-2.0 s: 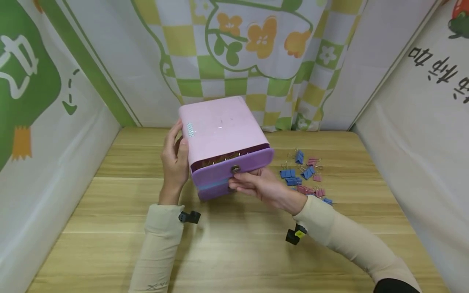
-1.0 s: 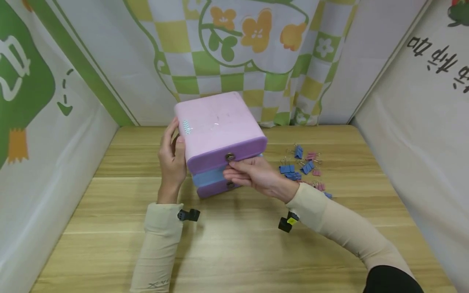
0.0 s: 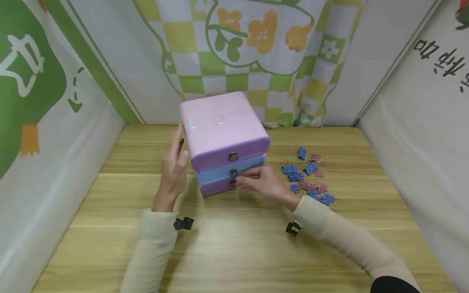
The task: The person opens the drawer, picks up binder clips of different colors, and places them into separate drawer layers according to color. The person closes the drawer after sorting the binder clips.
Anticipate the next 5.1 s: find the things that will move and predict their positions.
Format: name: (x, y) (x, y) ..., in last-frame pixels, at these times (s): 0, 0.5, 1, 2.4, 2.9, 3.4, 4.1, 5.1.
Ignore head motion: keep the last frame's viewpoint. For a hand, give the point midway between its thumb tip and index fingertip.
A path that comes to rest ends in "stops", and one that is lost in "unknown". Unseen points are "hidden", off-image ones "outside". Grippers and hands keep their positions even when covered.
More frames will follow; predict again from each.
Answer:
blue drawer with metal knob: (232, 170) (231, 170) (232, 170) (238, 190) stops
large blue binder clip: (295, 177) (295, 177) (295, 177) (295, 177) (295, 177) (295, 177) (295, 177) (283, 174)
left hand: (181, 138) (190, 145) (189, 145) (189, 144) (181, 139) stops
right hand: (231, 179) (226, 178) (224, 177) (240, 216) (246, 217) (281, 201) (293, 176) (283, 167)

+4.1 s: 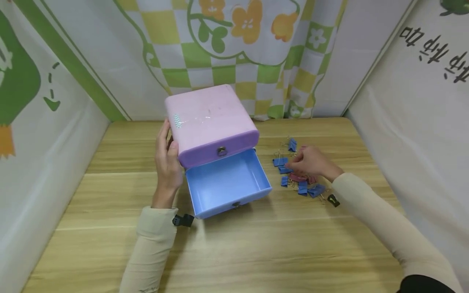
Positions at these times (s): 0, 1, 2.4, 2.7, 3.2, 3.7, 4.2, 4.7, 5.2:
large blue binder clip: (284, 170) (274, 168) (221, 189) (209, 198) (201, 201) stops
right hand: (284, 169) (273, 160) (224, 175) (210, 185) (203, 191) (211, 188) (253, 149) (271, 142) (267, 152)

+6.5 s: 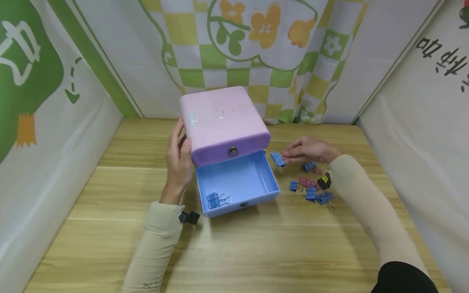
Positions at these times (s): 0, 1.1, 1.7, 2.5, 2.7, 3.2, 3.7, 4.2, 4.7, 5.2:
large blue binder clip: (278, 160) (244, 175) (228, 193) (223, 197) stops
right hand: (276, 155) (246, 167) (229, 184) (230, 184) (240, 172) (270, 165) (305, 178) (313, 190) (306, 192) (305, 189)

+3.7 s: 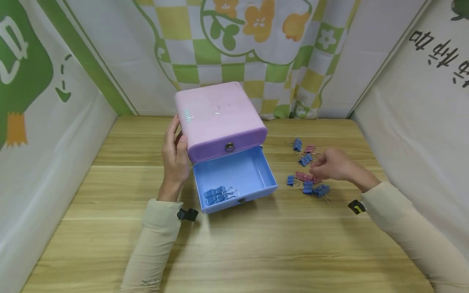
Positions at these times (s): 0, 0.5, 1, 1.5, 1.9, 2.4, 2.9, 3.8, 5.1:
large blue binder clip: (308, 187) (308, 187) (303, 191) (300, 188) (300, 184) (296, 173) (272, 168) (236, 189) (229, 191)
right hand: (301, 172) (309, 185) (303, 187) (302, 184) (302, 179) (299, 167) (275, 161) (237, 182) (285, 169)

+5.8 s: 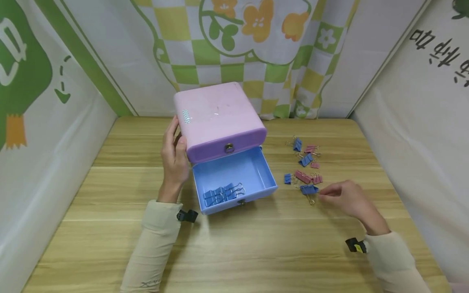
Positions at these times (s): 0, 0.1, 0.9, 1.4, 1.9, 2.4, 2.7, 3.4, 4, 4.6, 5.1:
large blue binder clip: (309, 190) (309, 190) (306, 192) (305, 194) (281, 169) (254, 179) (246, 184) (238, 190) stops
right hand: (309, 195) (307, 197) (304, 195) (307, 188) (285, 163) (254, 170) (246, 175) (239, 182) (267, 164) (289, 173) (283, 178)

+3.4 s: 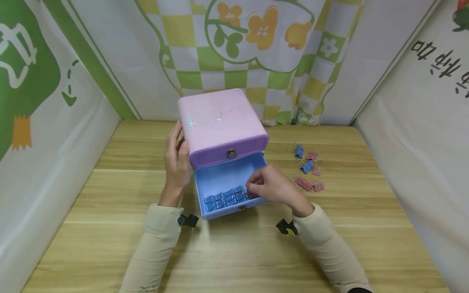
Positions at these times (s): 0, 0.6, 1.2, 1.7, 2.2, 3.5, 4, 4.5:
small blue binder clip: (289, 185) (289, 185) (289, 185) (289, 186) (284, 180) (256, 183) (248, 194) (248, 194)
right hand: (241, 187) (268, 169) (290, 178) (285, 184) (281, 176) (253, 179) (245, 189) (251, 180)

